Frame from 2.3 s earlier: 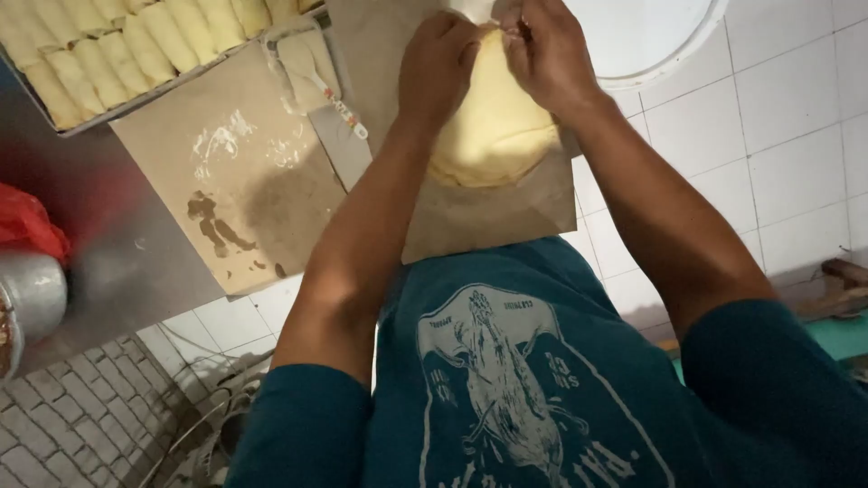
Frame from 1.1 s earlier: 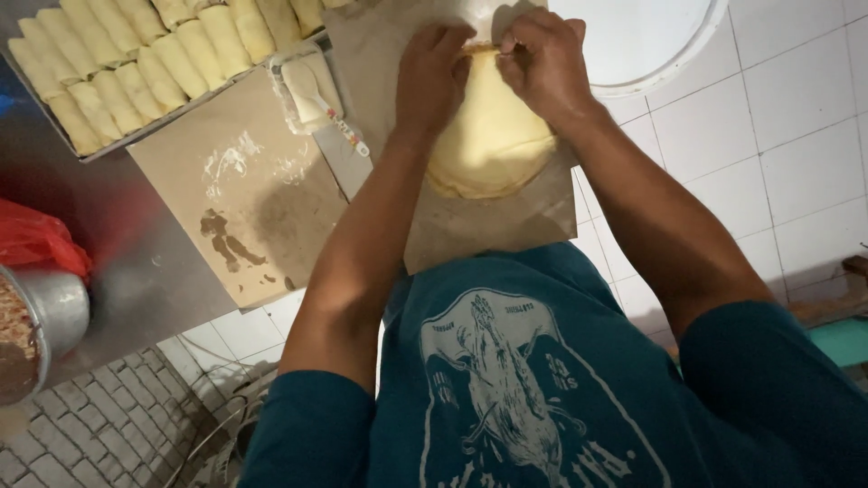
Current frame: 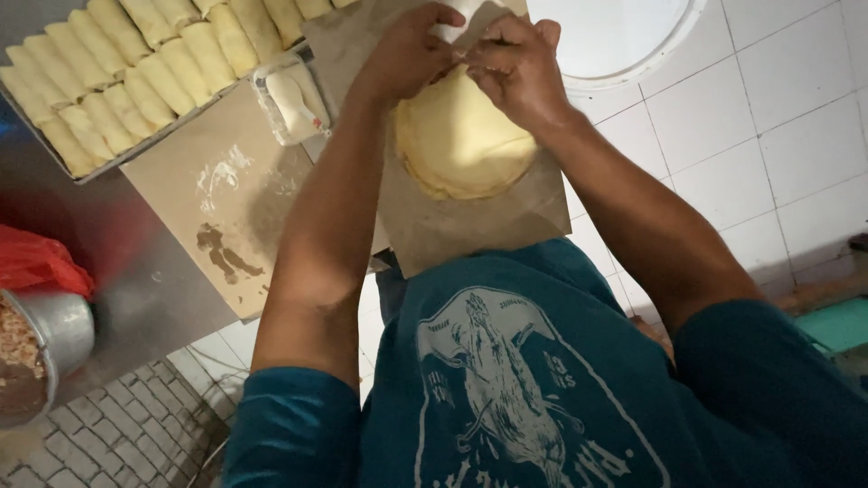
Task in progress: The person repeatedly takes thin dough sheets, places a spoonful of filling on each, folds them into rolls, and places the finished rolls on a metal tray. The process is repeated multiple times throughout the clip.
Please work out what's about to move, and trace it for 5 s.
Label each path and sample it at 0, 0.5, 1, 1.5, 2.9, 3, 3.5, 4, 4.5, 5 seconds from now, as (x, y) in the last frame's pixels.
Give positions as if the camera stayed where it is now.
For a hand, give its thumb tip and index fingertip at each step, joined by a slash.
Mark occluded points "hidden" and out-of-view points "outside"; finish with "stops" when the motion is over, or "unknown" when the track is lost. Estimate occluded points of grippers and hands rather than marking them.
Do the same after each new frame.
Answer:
left hand: (457, 52)/(459, 29) (446, 104)/(450, 91) (502, 179)/(495, 169) (516, 167)/(507, 164) (509, 167)/(517, 164) (519, 170)/(518, 163) (511, 162)/(516, 156) (508, 167)/(515, 164) (502, 164)/(511, 164) (494, 159)/(508, 155)
right hand: (465, 66)/(462, 64) (524, 127)/(514, 135) (532, 158)/(531, 155) (595, 172)/(591, 164) (589, 206)/(585, 195) (588, 205)/(584, 194) (584, 206)/(581, 199) (581, 204)/(580, 196) (582, 203)/(579, 193) (580, 186)/(579, 177)

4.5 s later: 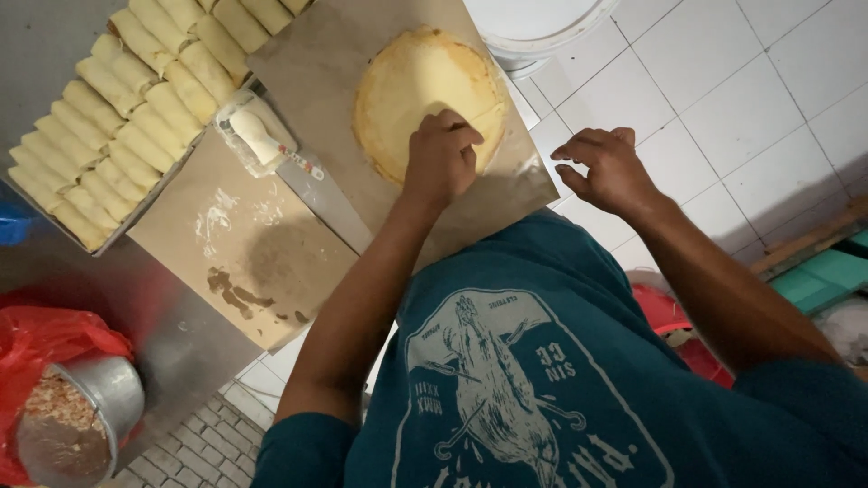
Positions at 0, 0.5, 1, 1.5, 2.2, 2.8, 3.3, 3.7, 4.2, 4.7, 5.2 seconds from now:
thin round dough sheet: (430, 102) (430, 102) (430, 102) (421, 100) (428, 100) (425, 98) (422, 94) (421, 86) (424, 81) (418, 91) (424, 106)
left hand: (469, 146)/(478, 144) (459, 143)/(471, 136) (431, 154)/(442, 141) (453, 176)/(444, 161) (457, 162)/(455, 163) (443, 149)/(444, 152) (436, 144)/(441, 144) (429, 133)/(430, 132) (425, 104)/(420, 123) (434, 153)/(427, 105) (403, 143)/(404, 143)
right hand: (560, 166)/(555, 157) (551, 150)/(547, 140) (470, 161)/(462, 163) (462, 156)/(458, 150) (467, 163)/(477, 157) (471, 164)/(485, 166) (467, 175)/(470, 168) (471, 193)/(459, 174) (466, 189)/(457, 178) (446, 149)/(442, 136) (440, 122)/(440, 115)

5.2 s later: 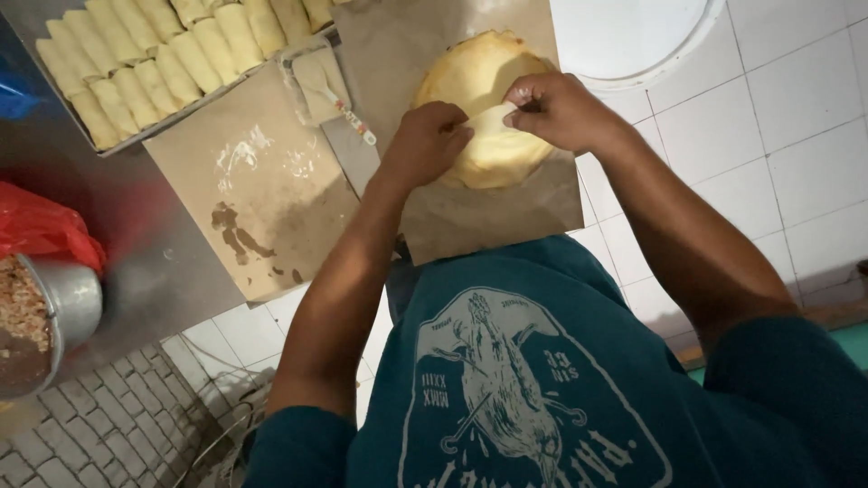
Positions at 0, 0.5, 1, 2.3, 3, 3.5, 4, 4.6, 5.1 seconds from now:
thin round dough sheet: (488, 103) (494, 95) (487, 85) (389, 57) (253, 298) (275, 237) (288, 219) (287, 220) (282, 223)
left hand: (467, 130)/(465, 131) (461, 97)/(459, 96) (435, 74)/(421, 87) (305, 81)/(302, 79) (188, 332)/(195, 318) (205, 240)/(217, 231) (213, 202)/(222, 192) (226, 186)/(230, 180) (225, 192)/(225, 184)
right hand: (507, 120)/(510, 114) (510, 82)/(527, 79) (516, 57)/(522, 51) (433, 32)/(468, 38) (252, 304)/(247, 302) (256, 219)/(258, 221) (258, 176)/(268, 162) (245, 171)/(234, 167) (250, 180)/(237, 171)

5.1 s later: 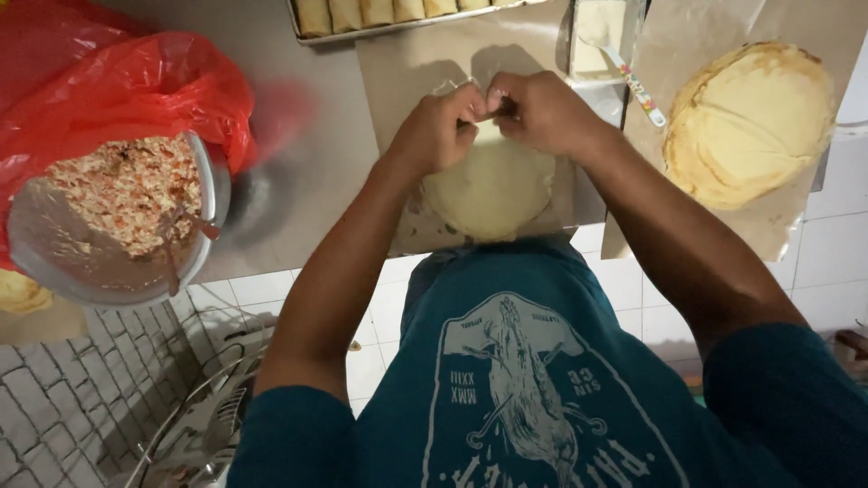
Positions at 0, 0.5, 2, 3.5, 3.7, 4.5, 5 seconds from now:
metal spoon: (195, 222) (195, 222) (195, 222) (137, 208) (123, 254) (87, 239) (113, 237)
thin metal spoon: (170, 260) (170, 260) (170, 260) outside outside outside outside
left hand: (467, 126)/(480, 118) (469, 113)/(481, 93) (412, 320)/(413, 305) outside outside outside outside
right hand: (500, 121)/(494, 106) (495, 104)/(491, 102) (513, 321)/(502, 292) (127, 240)/(131, 223) (102, 273)/(112, 273) (79, 246)/(87, 243) (114, 260)/(113, 259)

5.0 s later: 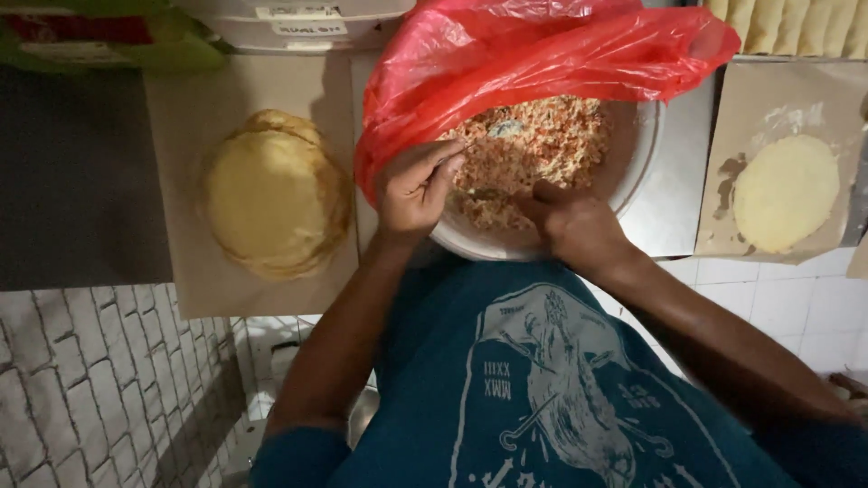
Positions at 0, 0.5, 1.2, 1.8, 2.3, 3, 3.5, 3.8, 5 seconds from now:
metal spoon: (496, 197) (502, 211) (531, 211) (520, 184) (513, 200) (507, 208) (511, 221) (506, 224) outside
spoonful of filling: hidden hidden hidden hidden hidden hidden hidden (482, 216) outside
left hand: (460, 161)/(464, 147) (459, 162)/(464, 149) (445, 156)/(449, 144) (443, 152)/(446, 142) (444, 157)/(444, 142) (445, 156)/(447, 143) (448, 155)/(450, 141) (447, 156)/(451, 141) (454, 195)/(453, 179)
right hand: (536, 217)/(525, 216) (511, 239)/(523, 233) (554, 226)/(545, 218) (555, 212)/(546, 195) (547, 221)/(541, 223) (538, 226)/(539, 229) (526, 245)/(533, 241) (521, 235)/(520, 233) outside

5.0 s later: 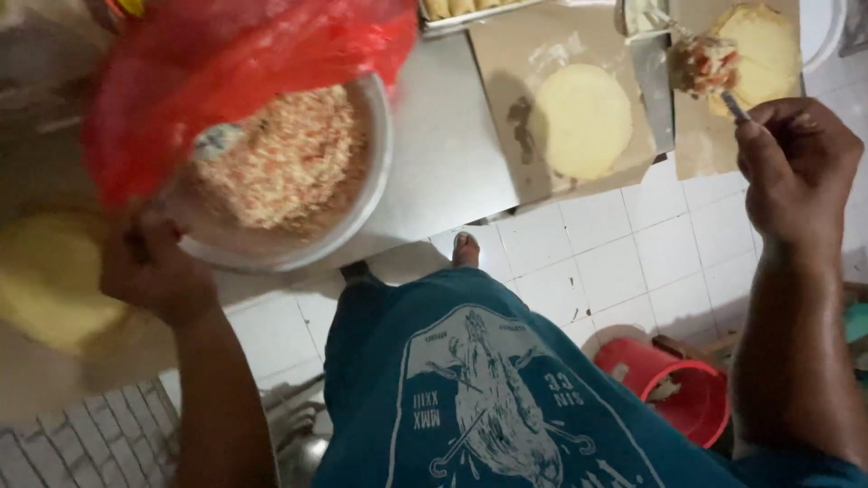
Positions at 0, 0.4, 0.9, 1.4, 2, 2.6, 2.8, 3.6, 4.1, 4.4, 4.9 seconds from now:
metal spoon: (722, 89) (647, 141) (632, 120) (520, 118) (440, 134) (628, 179) (629, 178) (638, 162) (624, 150) (635, 159) (637, 151)
thin metal spoon: (198, 155) (281, 218) (286, 205) (254, 201) (215, 195) (525, 126) (579, 129) (599, 127) (609, 120) stops
spoonful of filling: (705, 65) (629, 134) (581, 151) (581, 151) (581, 151) (581, 151) (581, 151) (585, 153) (583, 144) (587, 147) (591, 142)
left hand: (146, 216)/(143, 201) (250, 269)/(242, 257) (259, 264)/(253, 250) (193, 237)/(187, 228) (183, 239)/(179, 225) (494, 146)/(496, 138) (546, 144)/(546, 140) (572, 140)/(563, 142) (583, 129)/(579, 129) (582, 128)/(576, 127) (579, 137)/(574, 134)
right hand: (746, 120)/(748, 128) (673, 167)/(660, 159) (660, 144)/(655, 143) (558, 151)/(552, 150) (475, 168)/(469, 164) (655, 199)/(657, 191) (648, 188)/(652, 178) (646, 169)/(649, 157) (646, 164)/(647, 154) (659, 169)/(661, 159) (653, 164)/(659, 157)

